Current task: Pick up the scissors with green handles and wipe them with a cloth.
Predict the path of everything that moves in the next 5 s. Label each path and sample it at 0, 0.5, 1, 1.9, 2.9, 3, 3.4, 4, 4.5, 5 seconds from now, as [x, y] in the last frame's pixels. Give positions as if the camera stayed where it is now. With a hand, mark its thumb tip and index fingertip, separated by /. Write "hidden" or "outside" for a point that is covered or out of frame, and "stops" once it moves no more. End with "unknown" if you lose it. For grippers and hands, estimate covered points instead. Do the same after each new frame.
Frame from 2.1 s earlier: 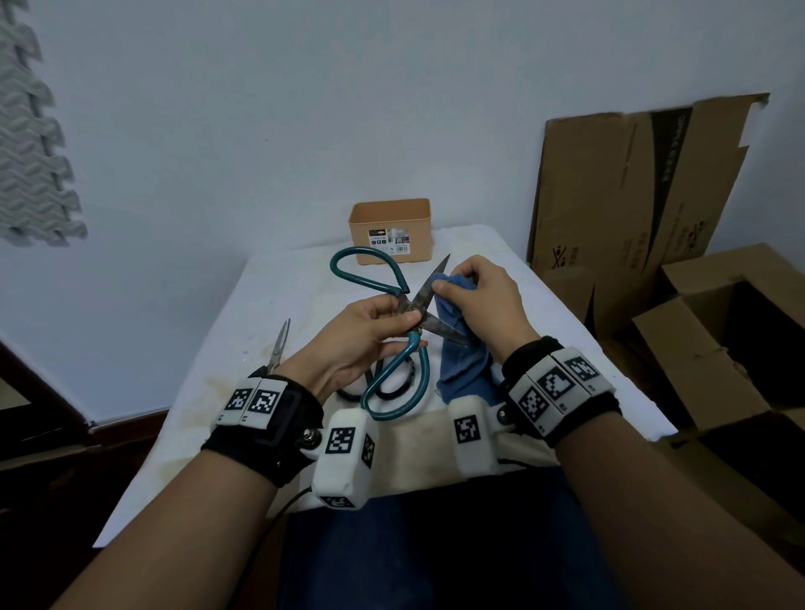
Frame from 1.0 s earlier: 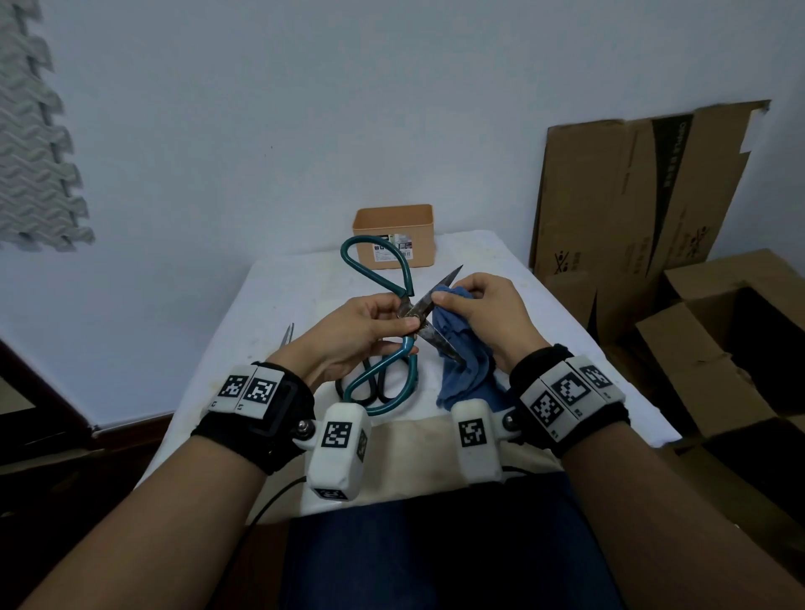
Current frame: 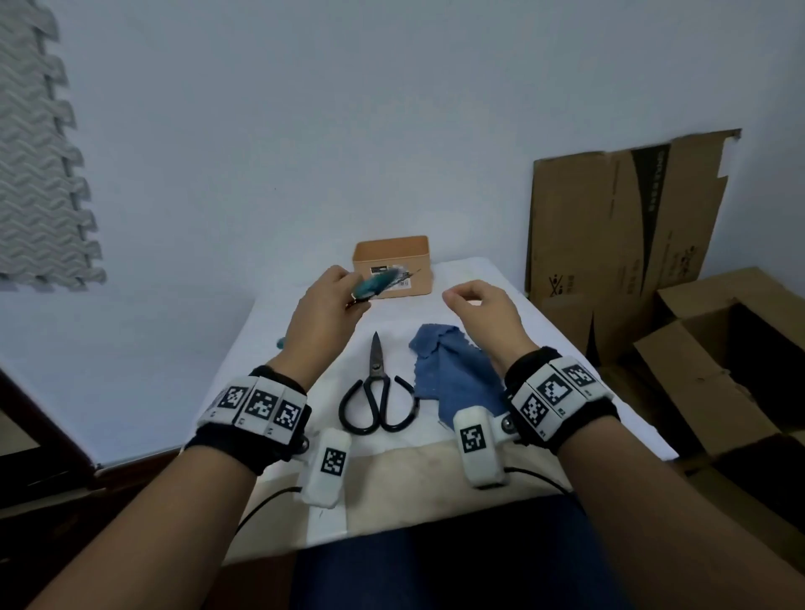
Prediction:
green-handled scissors: [365, 291] [380, 298] [418, 317] [392, 343] [326, 318] [329, 317] [354, 316] [400, 354] [409, 373] [411, 375]
blue cloth: [454, 370] [454, 370] [454, 370] [454, 370] [426, 357] [426, 348] [459, 286] [447, 353] [460, 384] [458, 387]
left hand: [366, 299]/[364, 295] [368, 302]/[374, 287] [356, 299]/[354, 307] [393, 338]/[400, 351] [330, 307]/[341, 317] [334, 307]/[345, 316] [358, 309]/[366, 322] [401, 347]/[407, 363] [416, 368]/[418, 393] [417, 370]/[419, 389]
right hand: [447, 290]/[447, 294] [420, 314]/[405, 317] [461, 323]/[443, 326] [440, 336]/[424, 339] [432, 329]/[446, 333] [441, 311]/[451, 318] [490, 212]/[499, 220] [444, 310]/[441, 310] [423, 350]/[423, 353] [418, 352]/[424, 360]

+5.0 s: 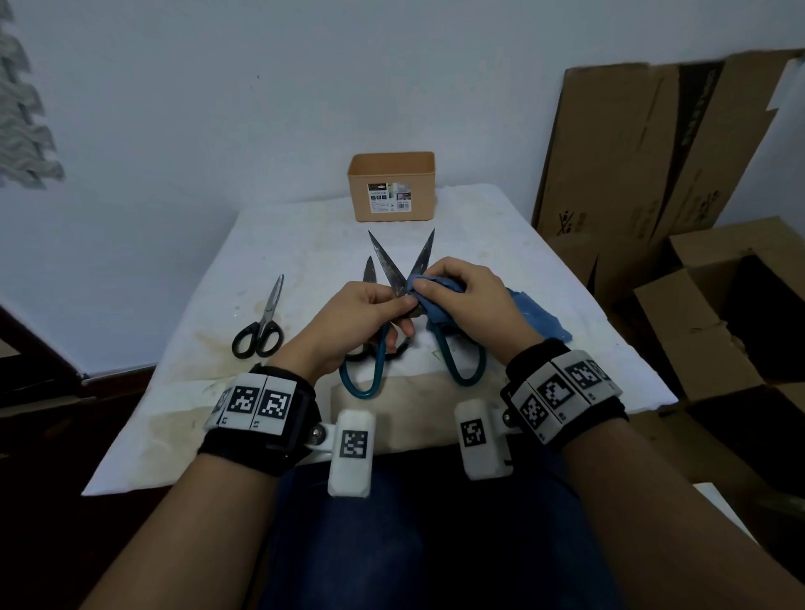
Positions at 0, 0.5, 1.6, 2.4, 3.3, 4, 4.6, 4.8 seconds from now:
blue cloth: [475, 309] [478, 308] [480, 306] [454, 296] [445, 302] [451, 301] [453, 291] [449, 297]
left hand: [415, 297]/[415, 317] [420, 301]/[413, 322] [428, 295]/[411, 316] [414, 294]/[401, 319] [425, 292]/[414, 307] [429, 295]/[405, 321] [412, 288]/[396, 318] [419, 289]/[409, 316]
right hand: [417, 278]/[422, 287] [420, 275]/[427, 297] [432, 259]/[442, 284] [444, 247]/[445, 255] [424, 258]/[436, 278] [444, 249]/[452, 276] [456, 244]/[453, 243] [434, 256]/[438, 255]

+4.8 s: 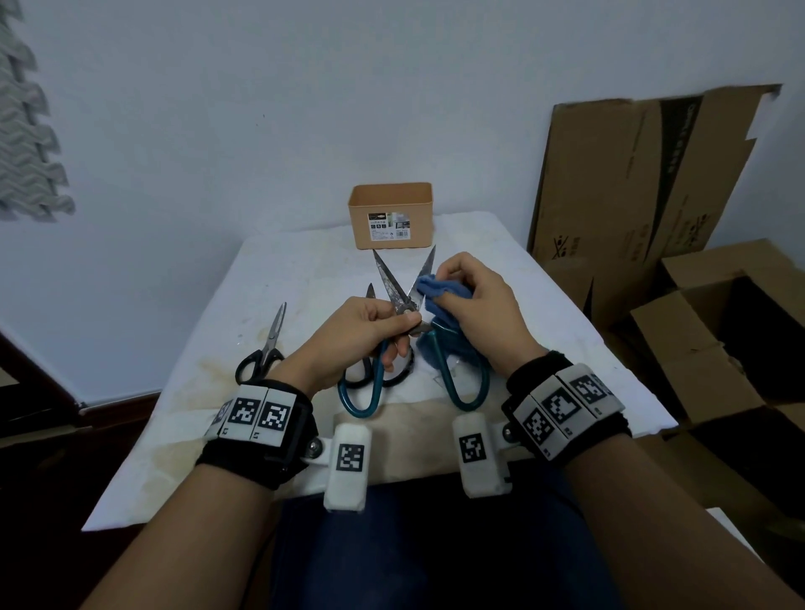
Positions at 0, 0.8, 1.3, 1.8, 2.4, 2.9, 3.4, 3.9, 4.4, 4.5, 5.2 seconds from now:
green-handled scissors: [411, 318] [415, 316] [419, 322] [414, 317] [417, 325] [417, 329] [399, 323] [402, 336] stops
blue cloth: [449, 325] [448, 339] [450, 334] [448, 327] [456, 327] [464, 324] [484, 313] [468, 339] [466, 354] [465, 353] [459, 358]
left hand: [420, 317]/[410, 344] [428, 317]/[413, 335] [433, 324]/[414, 343] [429, 314]/[407, 344] [433, 326]/[411, 344] [434, 332]/[410, 350] [412, 319]/[402, 345] [415, 342]/[379, 358] [418, 343]/[396, 356] [417, 343]/[393, 354] [415, 339]/[400, 347]
right hand: [434, 285]/[437, 284] [428, 288]/[438, 305] [440, 276]/[450, 297] [428, 277]/[437, 294] [434, 271]/[453, 297] [445, 262]/[472, 288] [505, 226]/[500, 259] [422, 297]/[422, 298] [416, 321]/[422, 323] stops

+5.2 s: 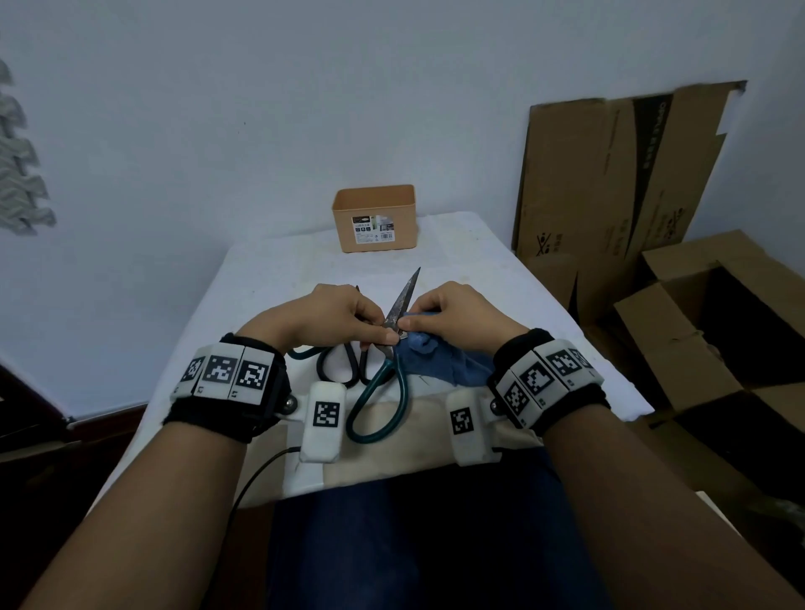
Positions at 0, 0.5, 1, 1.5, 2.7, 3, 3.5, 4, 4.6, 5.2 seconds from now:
green-handled scissors: [387, 337] [374, 337] [351, 329] [378, 334] [407, 322] [398, 305] [362, 286] [374, 301] stops
blue cloth: [443, 355] [441, 353] [446, 331] [438, 336] [456, 335] [450, 322] [461, 311] [452, 314] [467, 326] [465, 322]
left hand: [399, 338]/[385, 346] [381, 338]/[364, 347] [360, 330]/[331, 347] [391, 331]/[355, 349] [376, 302]/[381, 333] [393, 300]/[404, 311] [362, 273]/[369, 279] [376, 288]/[383, 293] stops
right hand: [398, 320]/[407, 329] [404, 315]/[415, 329] [446, 268]/[456, 302] [424, 294]/[423, 297] [462, 289]/[457, 305] [456, 275]/[448, 283] [489, 268]/[482, 270] [450, 257]/[446, 265] [475, 315]/[462, 304] [453, 332]/[475, 330]

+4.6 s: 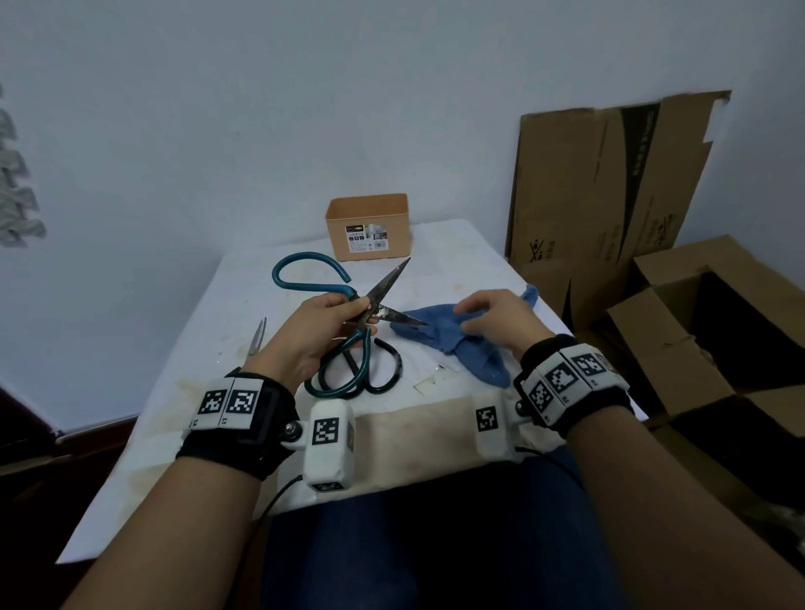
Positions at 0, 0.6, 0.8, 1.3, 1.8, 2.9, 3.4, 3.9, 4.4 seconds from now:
green-handled scissors: [366, 312] [367, 311] [369, 313] [374, 310] [388, 320] [395, 317] [397, 320] [388, 318] [393, 314]
blue cloth: [460, 335] [458, 331] [459, 334] [456, 317] [442, 329] [435, 338] stops
left hand: [368, 300]/[372, 304] [369, 300]/[375, 305] [371, 302]/[377, 306] [378, 300]/[384, 305] [391, 307]/[401, 308] [405, 329]/[407, 316] [405, 329]/[407, 321] [395, 322]/[401, 315] [403, 322]/[407, 308]
right hand: [469, 324]/[455, 313] [447, 340]/[469, 338] [474, 317]/[476, 326] [458, 257]/[461, 254] [401, 302]/[414, 296] [408, 298]/[419, 314] [426, 287]/[437, 319] [409, 299]/[419, 302] [407, 293]/[417, 310]

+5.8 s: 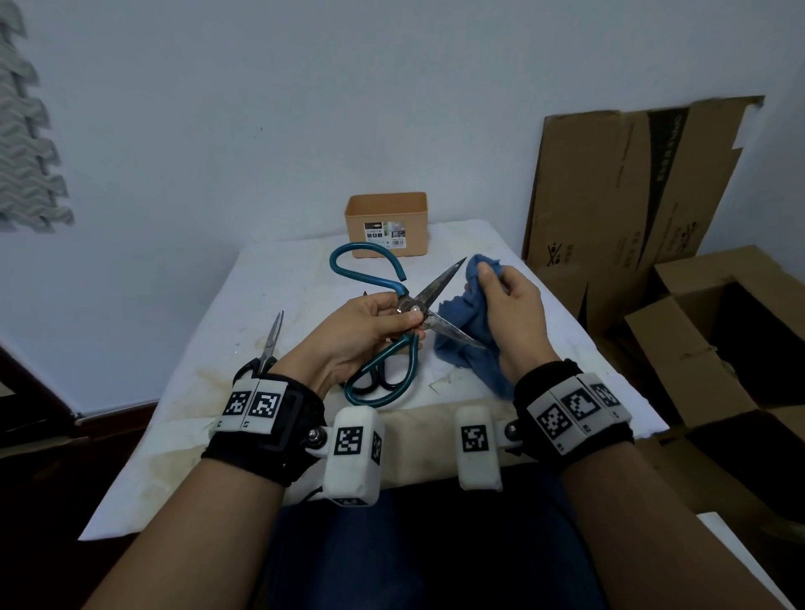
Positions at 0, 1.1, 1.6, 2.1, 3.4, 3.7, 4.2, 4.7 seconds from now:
green-handled scissors: [411, 309] [420, 308] [423, 306] [417, 310] [427, 319] [425, 323] [417, 304] [418, 298]
blue cloth: [469, 326] [454, 341] [456, 339] [461, 329] [473, 335] [479, 333] [460, 321] [459, 335]
left hand: [419, 317]/[425, 310] [431, 317]/[435, 306] [433, 316]/[439, 303] [426, 319]/[431, 312] [437, 327]/[436, 322] [434, 333]/[434, 330] [429, 311]/[430, 309] [431, 304]/[433, 300]
right hand: [478, 262]/[471, 285] [432, 285]/[440, 300] [436, 280]/[446, 301] [456, 266]/[464, 298] [458, 278]/[451, 295] [476, 276]/[465, 292] [465, 282]/[454, 285] [448, 290]/[440, 295]

